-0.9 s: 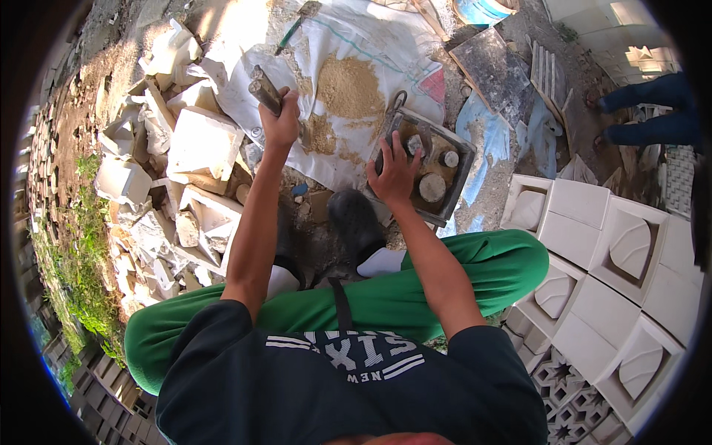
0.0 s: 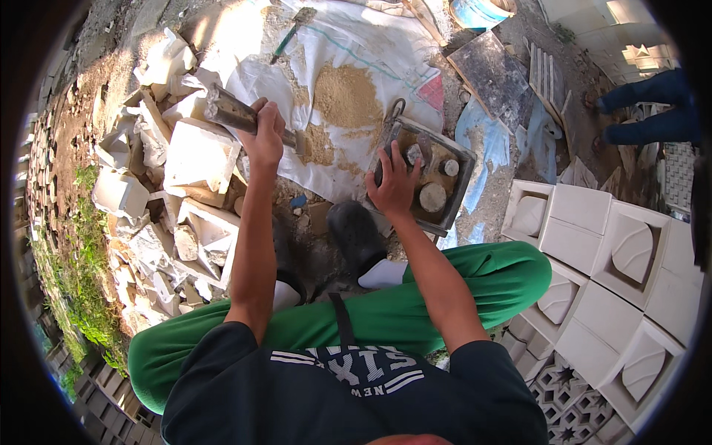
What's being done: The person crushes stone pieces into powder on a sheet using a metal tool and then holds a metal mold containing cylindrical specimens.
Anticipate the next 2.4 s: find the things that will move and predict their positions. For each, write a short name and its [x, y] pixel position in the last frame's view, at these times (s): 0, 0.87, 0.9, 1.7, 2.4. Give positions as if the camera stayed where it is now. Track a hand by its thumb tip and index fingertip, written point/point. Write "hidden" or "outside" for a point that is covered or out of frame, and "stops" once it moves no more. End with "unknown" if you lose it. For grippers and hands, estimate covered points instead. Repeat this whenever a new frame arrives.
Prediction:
heavy metal tamping bar: [254, 120] [241, 117] [237, 117] [267, 104] [258, 120]
left hand: [271, 101]/[266, 122] [274, 100]/[268, 123] [269, 99]/[263, 124] [290, 98]/[287, 115] [275, 106]/[274, 122]

